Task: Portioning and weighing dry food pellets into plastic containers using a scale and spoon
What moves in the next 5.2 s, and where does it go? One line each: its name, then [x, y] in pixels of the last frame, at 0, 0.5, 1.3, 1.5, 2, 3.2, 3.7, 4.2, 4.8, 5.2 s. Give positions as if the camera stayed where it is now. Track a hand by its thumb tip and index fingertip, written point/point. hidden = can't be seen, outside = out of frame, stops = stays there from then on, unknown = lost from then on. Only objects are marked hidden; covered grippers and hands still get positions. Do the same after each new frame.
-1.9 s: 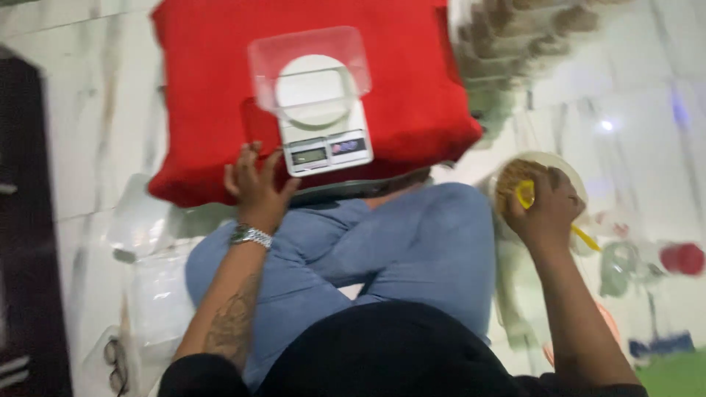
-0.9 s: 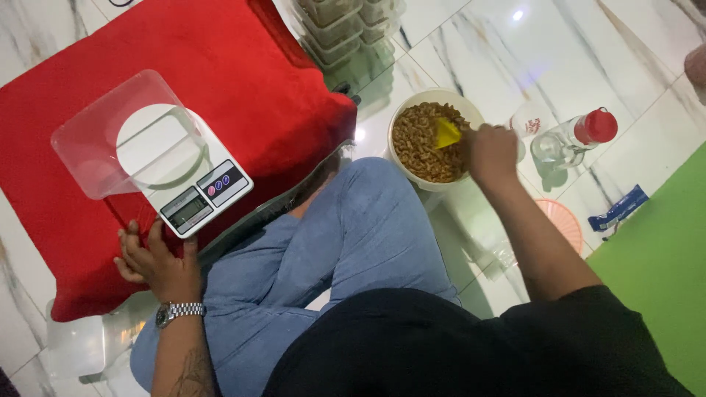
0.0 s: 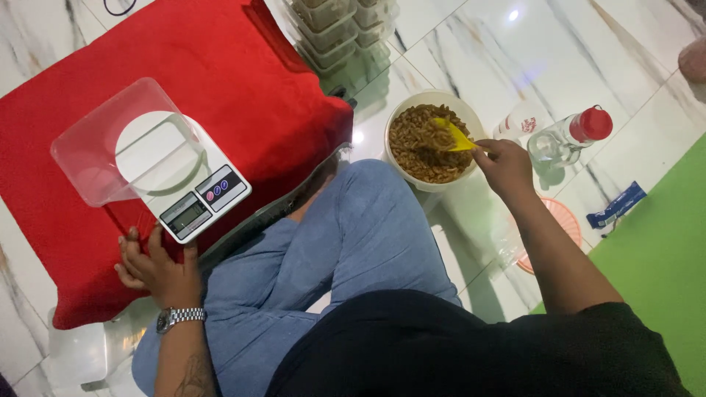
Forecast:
yellow plastic spoon: [458, 139] [453, 137] [448, 138] [454, 132] [400, 106] [105, 119] [441, 115] [439, 156] [460, 150] [452, 147]
left hand: [192, 238]/[161, 226] [191, 240]/[161, 228] [192, 242]/[160, 227] [193, 241]/[160, 226] [197, 241]/[158, 231] [186, 244]/[158, 224] [199, 251]/[163, 226] [198, 243]/[164, 224] stops
right hand: [476, 150]/[475, 145] [476, 149]/[475, 144] [470, 150]/[471, 143] [475, 144]/[475, 139] [447, 125]/[445, 115] [190, 105]/[179, 101] [468, 110]/[489, 110] [458, 152]/[462, 160] [483, 150]/[492, 156] [477, 152]/[482, 161]

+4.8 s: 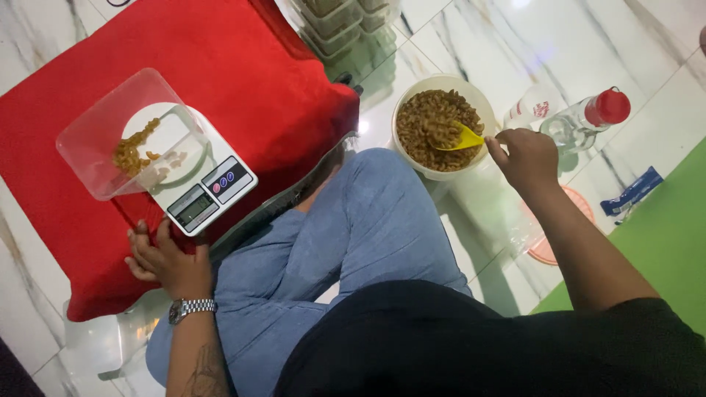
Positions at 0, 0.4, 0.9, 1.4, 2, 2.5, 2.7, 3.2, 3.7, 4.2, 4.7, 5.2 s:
yellow plastic spoon: [467, 138] [458, 135] [456, 127] [449, 114] [228, 137] [167, 142] [160, 126] [364, 93] [438, 127] stops
clear plastic container: [132, 135] [132, 135] [132, 135] [132, 135] [132, 135] [132, 135] [132, 135] [132, 135] [132, 135] [135, 148] [240, 256] [259, 252]
left hand: [201, 236]/[169, 220] [201, 239]/[167, 222] [201, 237]/[166, 222] [200, 233]/[165, 224] [201, 240]/[165, 221] [198, 241]/[166, 220] [196, 241]/[165, 219] [196, 242]/[169, 221] [148, 227]/[76, 226] [130, 212]/[125, 209] [232, 318]/[225, 315] [251, 306]/[242, 302]
right hand: [490, 137]/[500, 144] [484, 139]/[489, 149] [483, 137]/[487, 145] [480, 124]/[482, 127] [281, 150]/[262, 138] [207, 154]/[190, 141] [207, 152]/[194, 134] [398, 108]/[402, 99] [472, 135]/[469, 121] [363, 163]/[365, 141] [275, 224]/[274, 209] [277, 233]/[259, 207]

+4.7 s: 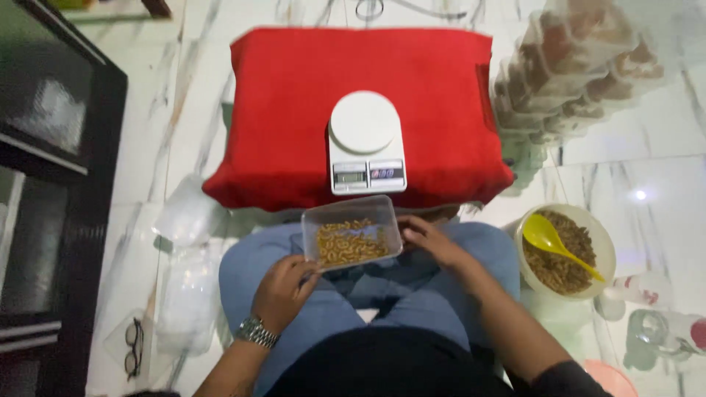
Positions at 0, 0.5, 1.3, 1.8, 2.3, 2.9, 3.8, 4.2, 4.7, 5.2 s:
clear plastic container: [351, 234] [363, 241] [376, 230] [369, 233] [361, 236] [370, 237] [371, 236] [371, 238] [369, 240] [419, 234]
clear plastic lid: [185, 292] [185, 292] [183, 282] [184, 282] [190, 254] [361, 237] [370, 234] [370, 235] [369, 238] [423, 231]
left hand: [319, 275]/[317, 269] [332, 277]/[326, 269] [199, 289]/[160, 280] [210, 304]/[159, 286] [212, 275]/[168, 244] [361, 279]/[374, 227] [372, 275]/[388, 225] [375, 277]/[389, 227] [379, 279]/[388, 225] [317, 291]/[302, 238]
right hand: [399, 230]/[393, 219] [396, 237]/[388, 209] [402, 238]/[390, 210] [396, 236]/[388, 211] [396, 233]/[385, 208] [400, 218]/[389, 207] [396, 226]/[387, 209] [396, 228]/[385, 211] [389, 245]/[383, 213] [465, 240]/[457, 218]

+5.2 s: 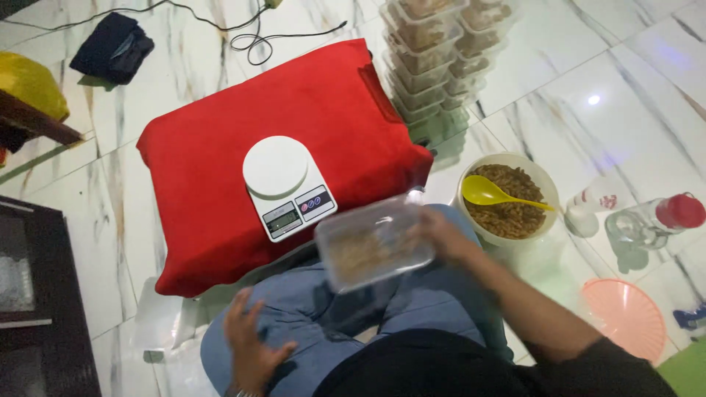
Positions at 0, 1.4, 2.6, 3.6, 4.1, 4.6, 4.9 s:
clear plastic container: [374, 244] outside hidden hidden hidden hidden hidden
clear plastic lid: [374, 240] outside hidden hidden hidden hidden hidden
clear plastic container: [163, 320] [163, 320] [163, 320] [158, 319] [153, 322] [154, 324] [144, 331]
left hand: [297, 342]/[263, 299] [248, 348]/[228, 336] [245, 352]/[229, 336] [177, 335]/[177, 323] [168, 338]/[171, 331] [173, 338]/[176, 334] [148, 346]/[152, 336]
right hand: [412, 233]/[400, 215] outside [385, 177]/[381, 171] [319, 275]/[326, 256] [317, 271]/[322, 250] [315, 278]/[318, 250] [315, 282]/[312, 265]

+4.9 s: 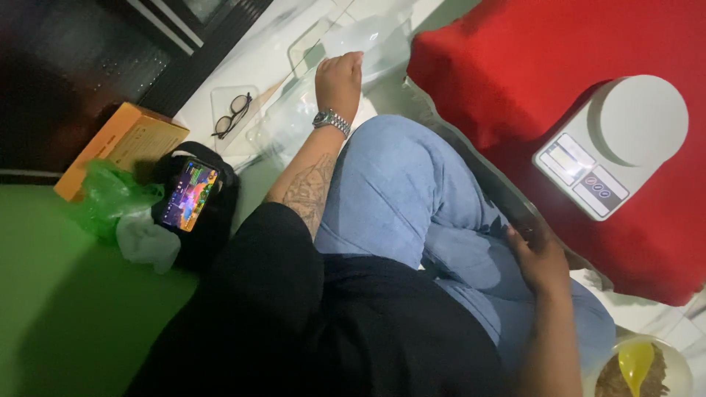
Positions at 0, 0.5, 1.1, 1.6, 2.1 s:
clear plastic container: [366, 46] [442, 29] [509, 114] [503, 122] [504, 122]
left hand: [356, 60]/[362, 57] [404, 71]/[407, 62] [441, 142]/[450, 135] [450, 142]/[449, 137] [450, 137]/[455, 137]
right hand: [510, 232]/[519, 216] [514, 231]/[527, 214] [566, 226]/[568, 233] [574, 205]/[632, 203] [578, 202]/[607, 192]

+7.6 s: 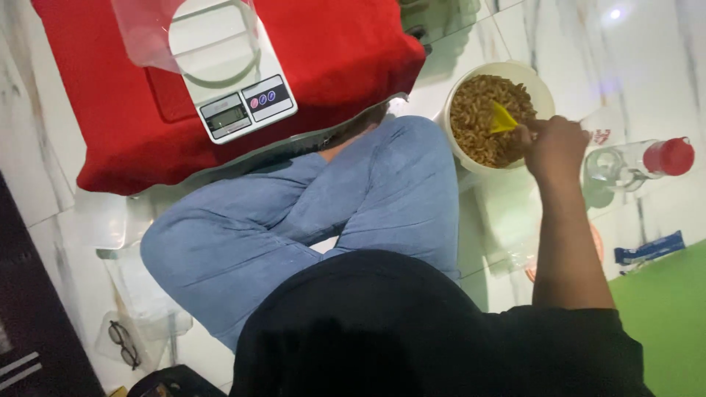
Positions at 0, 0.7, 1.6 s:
yellow plastic spoon: [507, 122] [520, 120] [526, 103]
right hand: [526, 127]/[530, 126] [542, 134]/[540, 136] [562, 122]/[559, 122]

